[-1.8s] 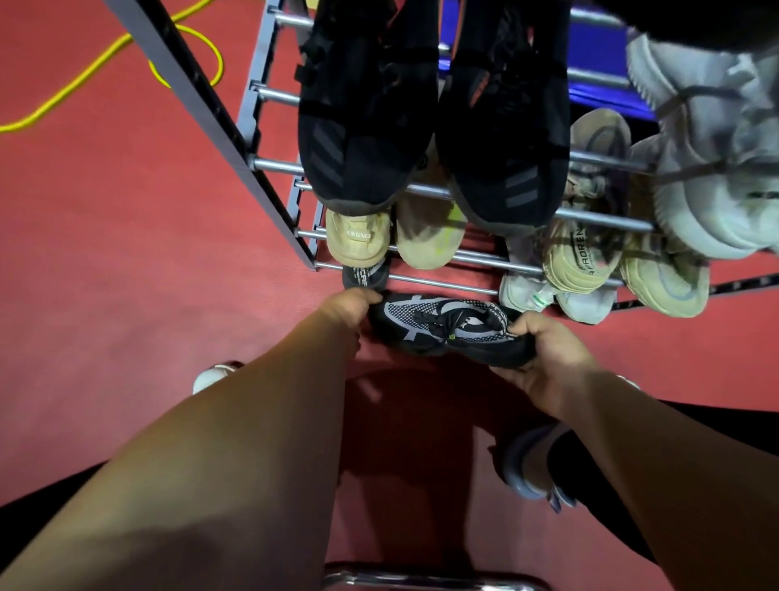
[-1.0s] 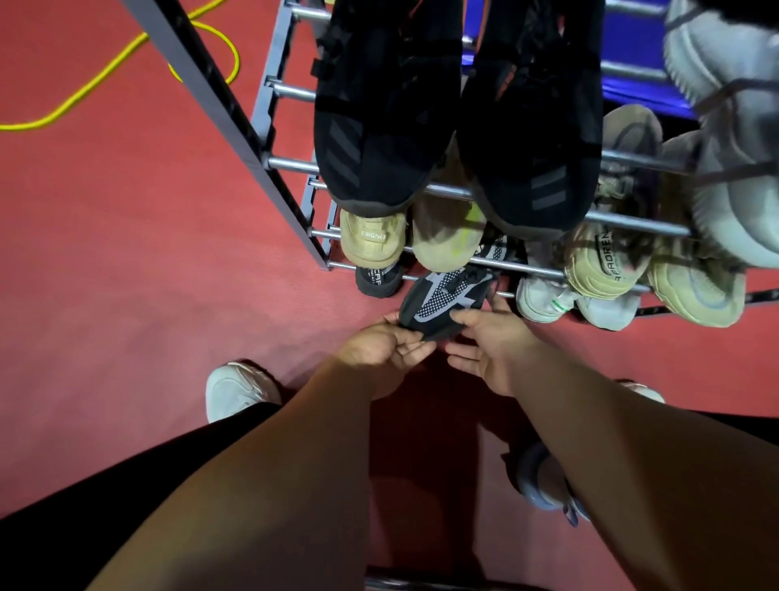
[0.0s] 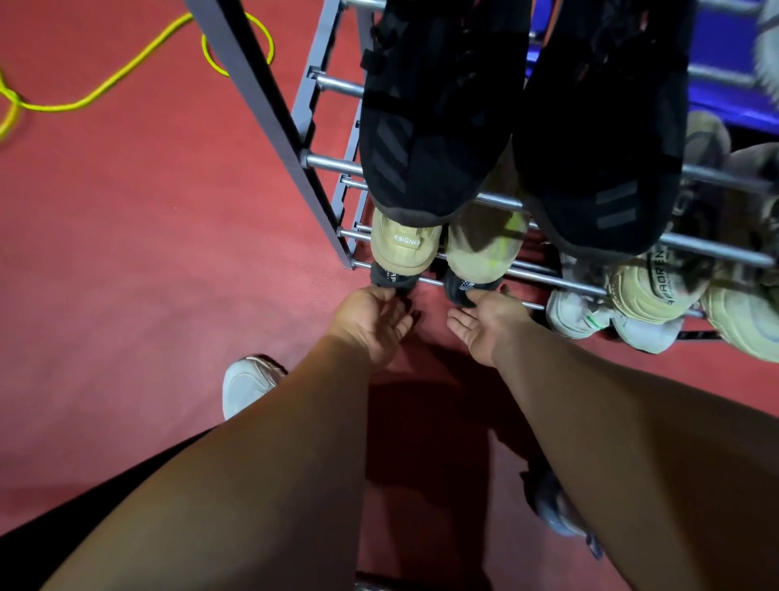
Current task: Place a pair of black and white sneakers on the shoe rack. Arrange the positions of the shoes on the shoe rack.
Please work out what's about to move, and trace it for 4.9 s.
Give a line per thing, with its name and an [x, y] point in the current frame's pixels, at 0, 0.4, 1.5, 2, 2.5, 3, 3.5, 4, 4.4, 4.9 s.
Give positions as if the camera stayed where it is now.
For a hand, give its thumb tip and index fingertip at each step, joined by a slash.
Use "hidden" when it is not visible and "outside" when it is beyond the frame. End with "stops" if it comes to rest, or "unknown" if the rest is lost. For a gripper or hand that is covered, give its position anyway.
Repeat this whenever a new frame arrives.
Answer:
black and white mesh sneaker: [471, 286] [472, 287] [488, 293] stops
black and white mesh sneaker: [394, 278] [391, 275] [413, 292] stops
left hand: [396, 299]/[402, 285] [391, 296]/[393, 275] [483, 456]/[476, 431] unknown
right hand: [464, 293]/[477, 285] [469, 307]/[475, 286] outside unknown

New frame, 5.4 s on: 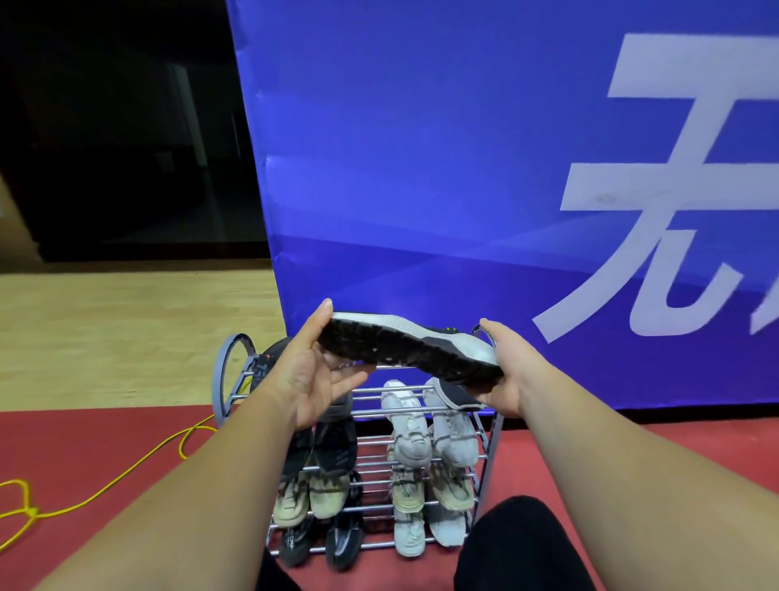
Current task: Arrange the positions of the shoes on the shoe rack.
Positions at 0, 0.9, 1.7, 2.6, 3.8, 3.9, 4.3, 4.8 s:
black sneaker with green stripes: [411, 347] [414, 365] [401, 352] [403, 359] [407, 360] [409, 360] [412, 356] [418, 373]
black sneaker with green stripes: [459, 394] [459, 394] [459, 394] [459, 394] [459, 367] [459, 367] [461, 356] [440, 335]
left hand: [334, 307]/[355, 329] [337, 308]/[354, 309] [384, 353]/[384, 338] [414, 385]/[411, 370] [431, 402]/[421, 382] [432, 402]/[421, 383] [432, 380]/[419, 366] [384, 344]/[388, 352]
right hand: [474, 323]/[463, 341] [469, 365]/[451, 379] [429, 375]/[417, 377] [411, 388]/[409, 386] [464, 398]/[467, 405] [464, 398]/[466, 402] [473, 381]/[478, 381] [486, 351]/[481, 351]

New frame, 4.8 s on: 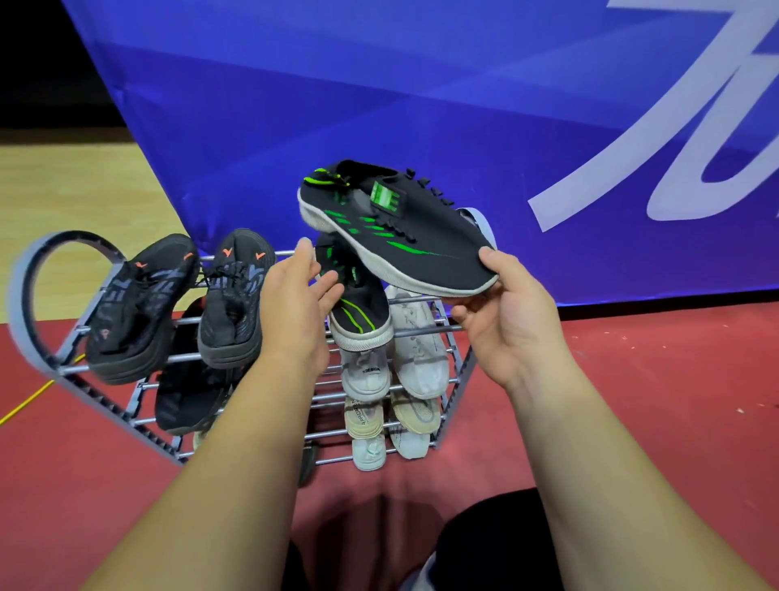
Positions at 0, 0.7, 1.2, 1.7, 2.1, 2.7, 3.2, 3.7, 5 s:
black sneaker with green stripes: [355, 292] [355, 292] [355, 292] [355, 292] [348, 273] [349, 273] [357, 276] stops
black sneaker with green stripes: [399, 229] [381, 240] [415, 233] [419, 254] [414, 277] [414, 268] [414, 272] [415, 270] [418, 276]
dark grey sneaker with orange marks: [142, 308] [142, 308] [142, 308] [142, 308] [142, 308] [142, 308] [142, 308] [142, 308] [153, 279]
left hand: [305, 245]/[317, 257] [290, 257]/[305, 252] [404, 287]/[370, 244] [433, 335]/[391, 289] [404, 333]/[367, 280] [402, 329]/[365, 280] [393, 332]/[358, 276] [398, 330]/[347, 267] [159, 298]/[133, 268]
right hand: [475, 256]/[466, 257] [514, 234]/[460, 242] [428, 258]/[430, 232] [435, 279]/[436, 240] [435, 271]/[439, 249] [392, 316]/[426, 266] [416, 320]/[436, 255] [406, 319]/[432, 265] [229, 303]/[247, 265]

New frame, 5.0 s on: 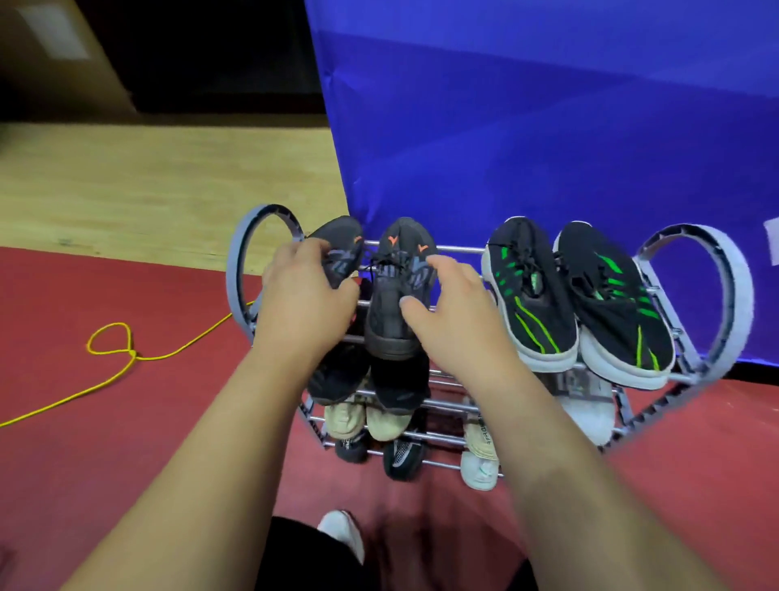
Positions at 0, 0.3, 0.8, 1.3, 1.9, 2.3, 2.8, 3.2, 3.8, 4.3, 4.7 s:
dark grey sneaker with orange marks: [331, 258] [321, 269] [318, 271] [317, 271] [327, 276] [323, 276] [324, 275] [325, 274] [322, 277] [325, 283] [325, 283]
dark grey sneaker with orange marks: [399, 286] [396, 281] [399, 270] [399, 271] [387, 281] [382, 280] [385, 278] [387, 278] [384, 282] stops
left hand: [347, 281]/[327, 248] [349, 311]/[300, 259] [348, 330]/[306, 268] [341, 325]/[294, 274] [341, 340]/[314, 288] [330, 340]/[312, 295] [335, 334]/[315, 292] [333, 332]/[316, 289] [325, 341]/[307, 294] [542, 342]/[511, 280] [573, 360]/[553, 314]
right hand: [408, 298]/[426, 260] [357, 343]/[407, 276] [373, 323]/[413, 269] [369, 329]/[425, 266] [345, 337]/[403, 281] [345, 335]/[402, 278] [352, 332]/[405, 274] [351, 332]/[405, 276] [346, 341]/[400, 279] [638, 317]/[667, 272] [621, 379]/[646, 325]

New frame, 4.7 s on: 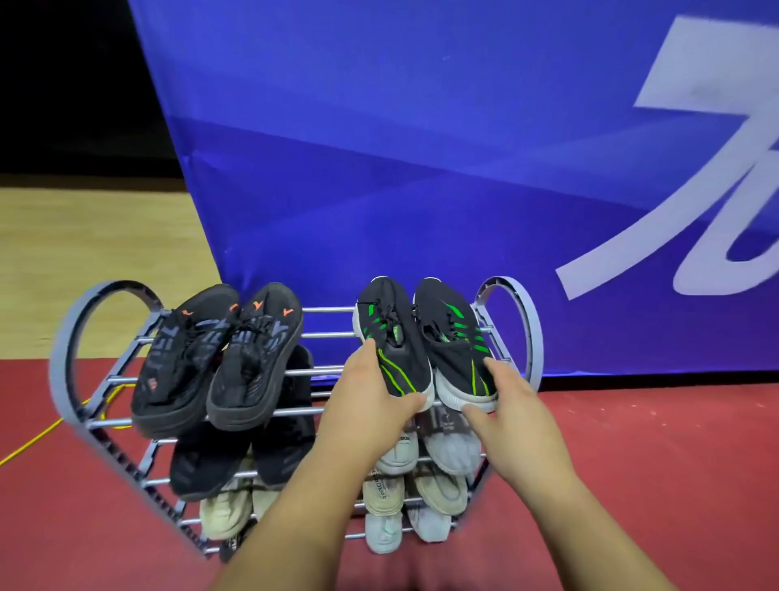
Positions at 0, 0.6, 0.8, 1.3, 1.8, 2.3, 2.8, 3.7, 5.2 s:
white sneaker: [452, 439] [452, 439] [452, 439] [452, 439] [452, 439] [454, 425] [450, 434] [494, 434] [415, 561]
white sneaker: [399, 448] [399, 448] [399, 448] [398, 439] [398, 435] [406, 431] [396, 429] [401, 448] [401, 448]
left hand: [426, 400]/[406, 362] [369, 439]/[358, 461] [380, 477]/[369, 469] [408, 465]/[381, 444] [414, 477]/[391, 445] [418, 453]/[396, 430] [423, 483]/[405, 425] [408, 462]/[413, 464] outside
right hand: [468, 409]/[480, 359] [440, 503]/[451, 506] [453, 504]/[459, 485] [428, 463]/[422, 450] [413, 473]/[419, 470] [455, 441]/[456, 445] [460, 453]/[456, 481] [529, 462]/[516, 455] [502, 463]/[495, 476]

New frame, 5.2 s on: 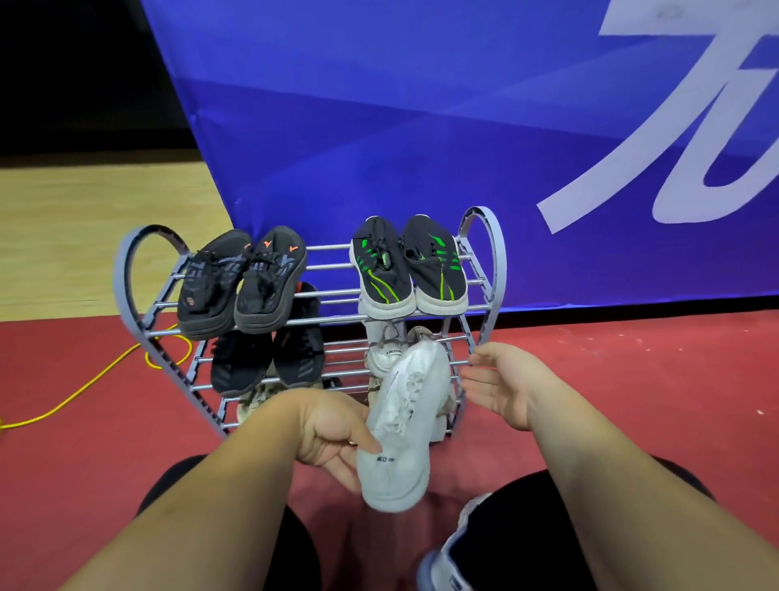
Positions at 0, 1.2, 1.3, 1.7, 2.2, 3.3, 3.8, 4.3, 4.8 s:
white sneaker: [403, 424] [349, 328] [361, 327] [390, 344] [389, 345] [394, 346] [395, 347] [393, 347] [385, 339]
white sneaker: [385, 345] [405, 340] [422, 337] [440, 345] [437, 342] [434, 342] [435, 343] [437, 343] [431, 337]
left hand: [377, 456]/[396, 451] [345, 358]/[356, 353] [357, 354]/[365, 350] [409, 346]/[380, 345] [405, 377]/[375, 356] [411, 370]/[382, 347] [409, 372]/[379, 353] [399, 377]/[379, 356] [265, 395]/[266, 387]
right hand: [471, 351]/[465, 362] [409, 345]/[413, 346] [425, 344]/[428, 341] [445, 363]/[451, 362] [428, 371]/[454, 347] [428, 366]/[448, 346] [431, 365]/[448, 347] [455, 349]/[449, 341] [403, 361]/[395, 359]

